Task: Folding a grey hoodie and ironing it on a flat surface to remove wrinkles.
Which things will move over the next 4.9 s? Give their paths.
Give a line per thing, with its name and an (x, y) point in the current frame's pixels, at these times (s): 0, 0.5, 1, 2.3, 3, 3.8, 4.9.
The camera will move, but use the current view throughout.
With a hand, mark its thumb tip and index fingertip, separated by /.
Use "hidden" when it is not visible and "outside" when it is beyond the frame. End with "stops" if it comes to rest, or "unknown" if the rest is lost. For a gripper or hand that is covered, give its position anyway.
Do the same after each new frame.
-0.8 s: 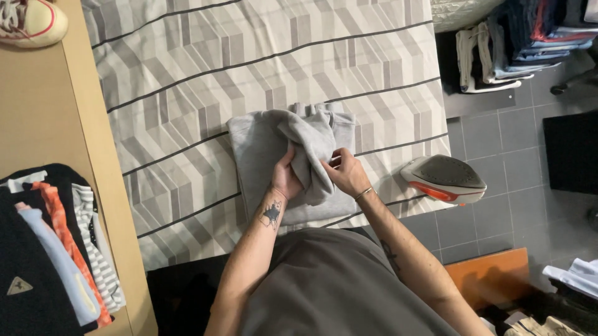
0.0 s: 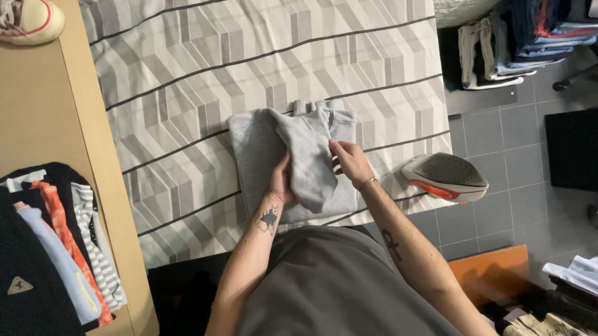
left hand: (297, 148)/(316, 147) (291, 154)/(309, 154) (312, 205)/(308, 193) (290, 117)/(277, 124) (291, 123)/(304, 122) (301, 90)/(295, 88) (270, 130)/(277, 130)
right hand: (327, 143)/(327, 152) (321, 149)/(325, 152) (334, 132)/(346, 125) (328, 179)/(329, 168) (308, 134)/(311, 126) (339, 139)/(348, 125) (308, 195)/(302, 172)

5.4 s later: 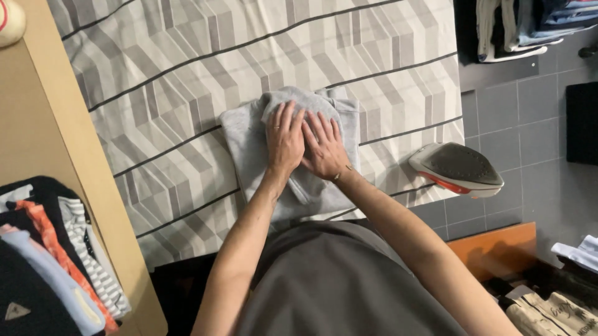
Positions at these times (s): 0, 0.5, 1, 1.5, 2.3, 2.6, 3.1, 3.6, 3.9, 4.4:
white and orange iron: (456, 169) (456, 169) (456, 169) (456, 169) (330, 165) (313, 169) (313, 166) (316, 128) (330, 145) (357, 188)
left hand: (298, 122)/(301, 108) (298, 115)/(289, 91) (298, 116)/(292, 96) (321, 175)/(325, 158) (310, 213)/(314, 199) (307, 215)/(314, 201) (305, 213)/(313, 202) (305, 212)/(314, 200) (306, 213)/(314, 200) (299, 207)/(296, 199)
right hand: (298, 155)/(301, 122) (305, 173)/(316, 136) (304, 213)/(295, 176) (446, 199)/(481, 191) (328, 169)/(335, 144) (307, 181)/(299, 156) (310, 179)/(296, 153) (301, 130)/(306, 106) (317, 151)/(317, 122) (357, 201)/(337, 182)

